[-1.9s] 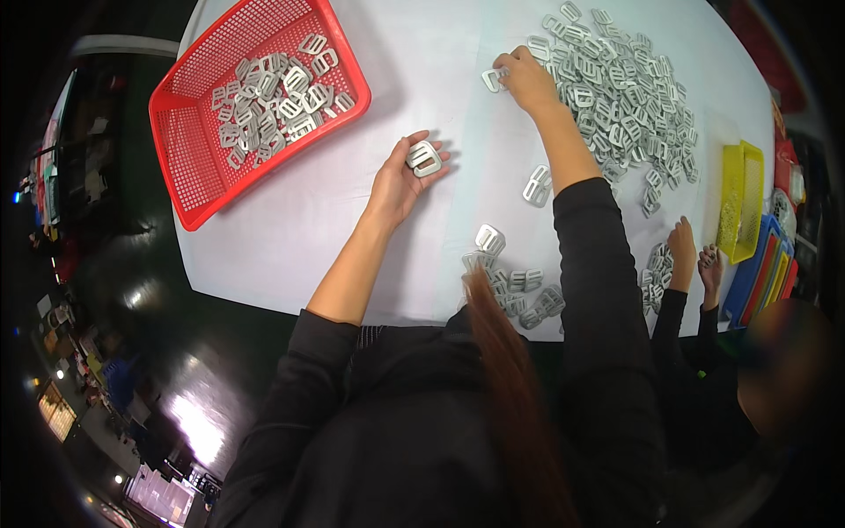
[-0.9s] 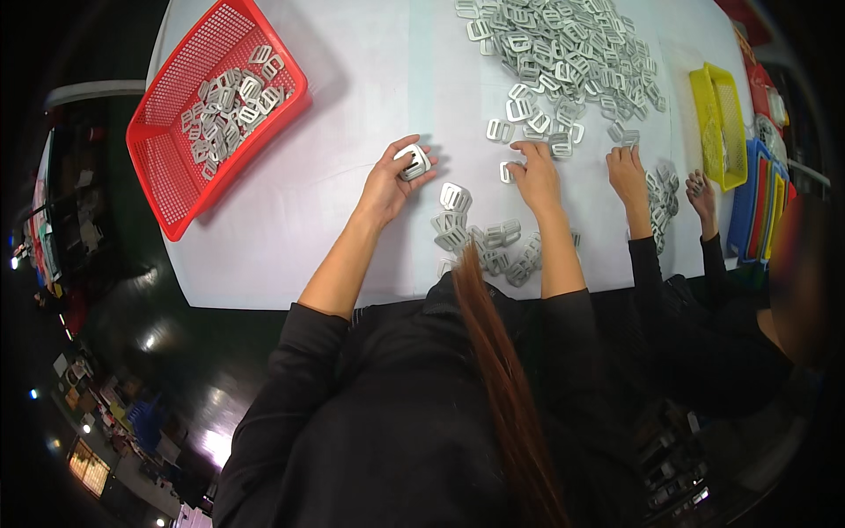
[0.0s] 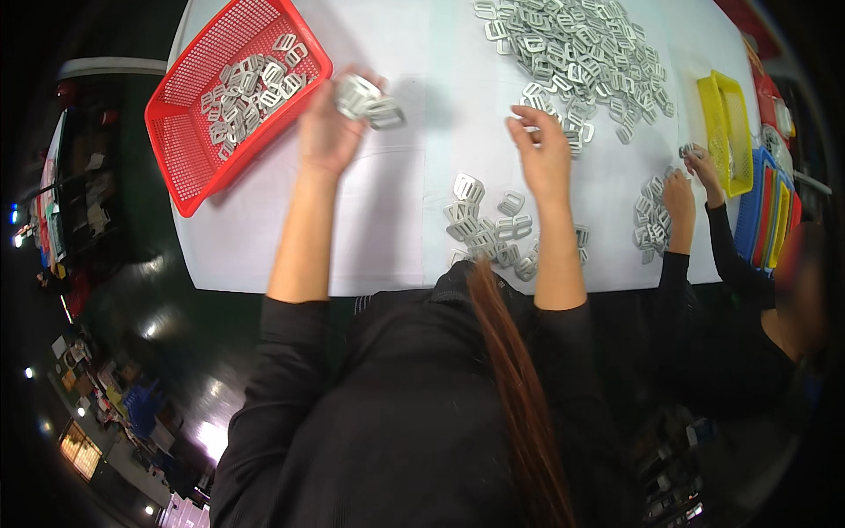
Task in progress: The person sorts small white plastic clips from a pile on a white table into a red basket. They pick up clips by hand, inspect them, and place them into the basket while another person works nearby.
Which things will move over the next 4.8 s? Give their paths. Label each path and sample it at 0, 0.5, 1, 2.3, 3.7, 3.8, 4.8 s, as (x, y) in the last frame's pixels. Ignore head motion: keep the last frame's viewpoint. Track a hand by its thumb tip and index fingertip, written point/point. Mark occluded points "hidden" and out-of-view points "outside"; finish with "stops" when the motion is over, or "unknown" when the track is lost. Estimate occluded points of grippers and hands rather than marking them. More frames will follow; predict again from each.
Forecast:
stack of white clips: (358, 98) (219, 83) hidden hidden hidden hidden hidden
stack of white clips: hidden hidden hidden hidden (458, 156) (458, 156) (419, 159)
white plastic clip: (385, 115) (297, 145) hidden hidden hidden hidden hidden
left hand: (321, 83)/(350, 70) (225, 81)/(220, 85) (319, 154)/(307, 139) (289, 75)/(281, 49) (457, 144)/(468, 139) (455, 144)/(467, 139) (405, 142)/(424, 139)
right hand: (501, 126)/(509, 116) (468, 171)/(471, 162) (514, 201)/(529, 193) (527, 128)/(526, 112) (508, 139)/(505, 120) (523, 134)/(520, 114) (480, 145)/(484, 140)

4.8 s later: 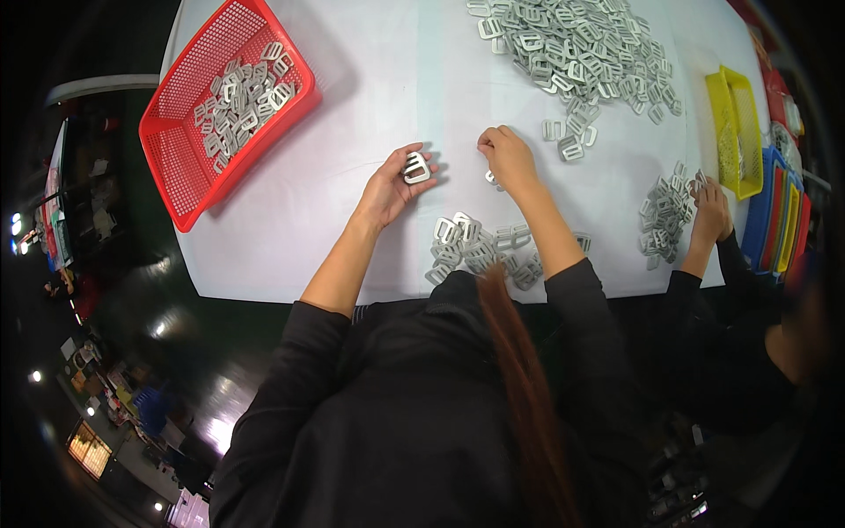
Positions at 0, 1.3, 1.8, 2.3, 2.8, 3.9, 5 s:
stack of white clips: (416, 168) (450, 178) (457, 168) (461, 170) (429, 162) (506, 191) (466, 163)
white plastic clip: (553, 129) (553, 129) (530, 130) (487, 158) hidden hidden hidden
left hand: (401, 150)/(421, 146) (453, 165)/(463, 156) (456, 156)/(467, 145) (461, 155)/(473, 153) (431, 152)/(436, 141) (523, 184)/(519, 190) (475, 155)/(481, 133)
right hand: (480, 151)/(484, 146) (475, 175)/(475, 173) (539, 136)/(544, 132) (493, 173)/(492, 172) (564, 163)/(574, 147) (542, 157)/(530, 151) (507, 144)/(508, 141)

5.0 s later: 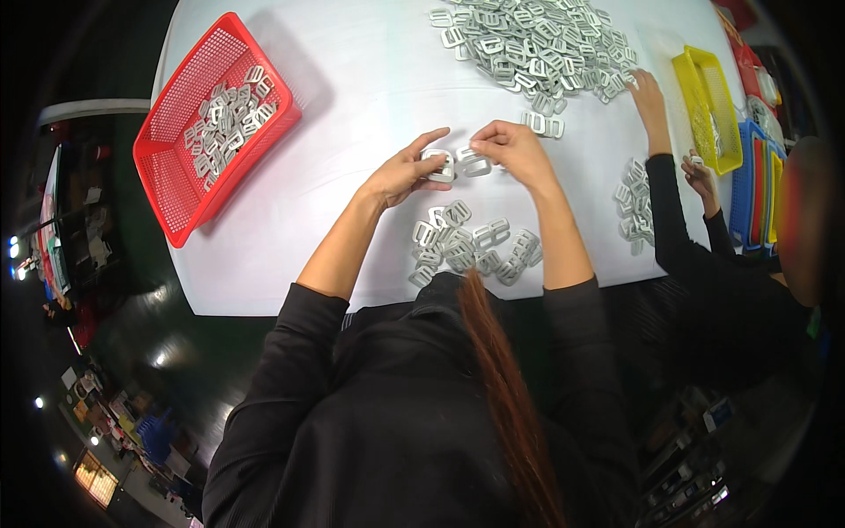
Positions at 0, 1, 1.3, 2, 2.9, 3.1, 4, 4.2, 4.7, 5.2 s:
stack of white clips: (438, 165) (435, 172) (444, 188) (198, 119) hidden hidden hidden hidden hidden hidden
stack of white clips: hidden hidden hidden hidden (492, 146) (475, 139) (455, 152) (467, 152) (427, 156) (367, 168)
left hand: (445, 156)/(451, 137) (421, 147)/(447, 151) (416, 157)/(452, 160) (195, 106)/(181, 118) (493, 143)/(485, 129) (484, 143)/(466, 121) (445, 142)/(452, 132) (460, 138)/(470, 131) (418, 144)/(422, 132) (364, 160)/(365, 146)
right hand: (475, 143)/(476, 141) (492, 168)/(484, 159) (436, 178)/(428, 155) (522, 185)/(520, 178) (510, 150)/(508, 149) (535, 122)/(545, 105) (523, 120)/(523, 105) (496, 131)/(495, 136) (449, 75)/(463, 47) (381, 95)/(374, 89)

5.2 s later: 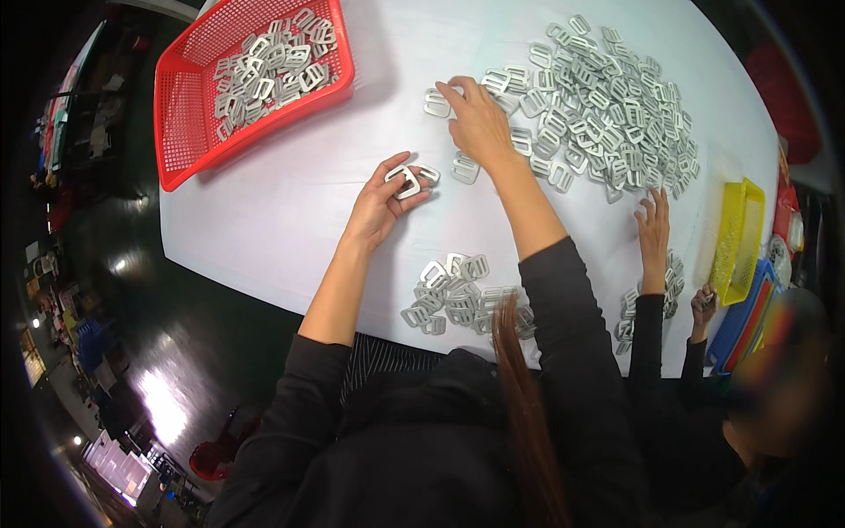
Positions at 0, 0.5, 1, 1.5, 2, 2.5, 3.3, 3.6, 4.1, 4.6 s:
stack of white clips: (403, 182) (387, 179) (385, 185) (407, 196) (441, 184) (445, 169) (446, 166) (463, 180) (460, 193) (414, 170)
white plastic clip: (437, 103) (459, 132) stops
white plastic clip: hidden hidden hidden hidden (562, 177) (562, 177) (564, 177) (535, 185) (490, 196) hidden
left hand: (403, 173)/(409, 157) (380, 165)/(394, 155) (369, 163)/(391, 159) (406, 186)/(417, 169) (448, 177)/(456, 164) (437, 147)/(454, 144) (439, 148)/(452, 141) (448, 151)/(476, 158) (449, 167)/(472, 169) (400, 150)/(419, 146)
right hand: (450, 109)/(445, 99) (477, 155)/(495, 155) (449, 171)/(463, 173) (511, 186)/(529, 195) (476, 180)/(489, 174) (488, 143)/(492, 140) (559, 182)/(572, 171) (536, 188)/(540, 189) (500, 196)/(497, 204) (443, 132)/(465, 119)

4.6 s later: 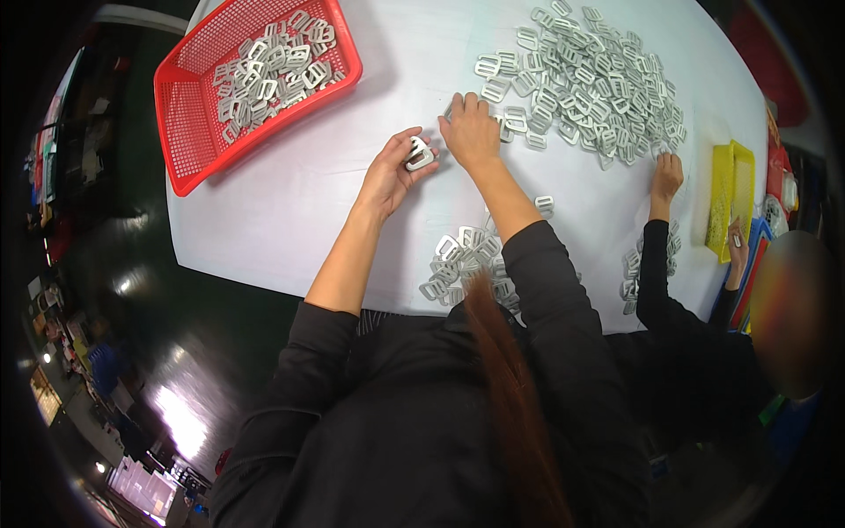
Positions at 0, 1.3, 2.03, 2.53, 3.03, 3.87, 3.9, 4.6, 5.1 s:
stack of white clips: (419, 153) (439, 176) (244, 63) hidden hidden hidden hidden hidden hidden
stack of white clips: hidden hidden hidden hidden hidden (379, 190) (381, 192) (450, 161) (473, 149)
white plastic clip: hidden hidden (512, 199) (543, 201) (547, 210) (472, 186) (476, 194) hidden hidden
left hand: (404, 136)/(420, 131) (414, 147)/(447, 150) (228, 53)/(244, 42) (233, 78)/(224, 76) (322, 107)/(337, 91) (381, 180)/(392, 172) (381, 181)/(393, 173) (457, 167)/(460, 158) (476, 122)/(477, 121)
right hand: (440, 116)/(460, 102) (452, 159)/(453, 160) (525, 196)/(523, 194) (522, 220)/(527, 216) (543, 218)/(547, 201) (471, 190)/(472, 177) (476, 196)/(477, 182) (512, 140)/(509, 118) (509, 151)/(505, 148)

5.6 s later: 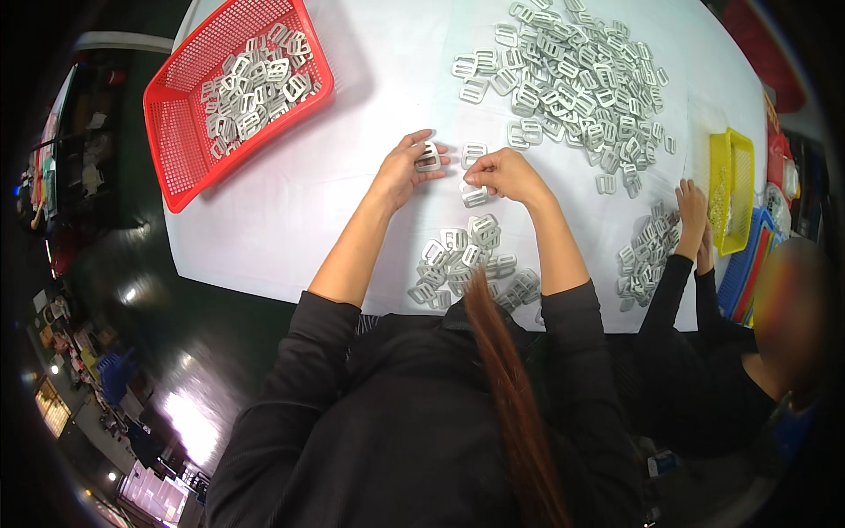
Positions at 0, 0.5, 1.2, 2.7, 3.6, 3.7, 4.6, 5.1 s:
stack of white clips: (426, 157) (412, 166) (436, 177) (422, 169) (454, 176) (455, 177) (450, 147) (444, 161)
left hand: (422, 142)/(431, 135) (407, 157)/(417, 145) (420, 152)/(446, 156) (417, 162)/(427, 150) (449, 162)/(462, 159) (452, 163)/(463, 161) (442, 140)/(446, 131) (445, 149)/(452, 136)
right hand: (470, 182)/(472, 181) (476, 162)/(471, 141) (503, 180)/(513, 174) (524, 135)/(546, 129) (512, 138)/(527, 140) (509, 127)/(524, 131) (458, 145)/(462, 144) (519, 117)/(532, 102)

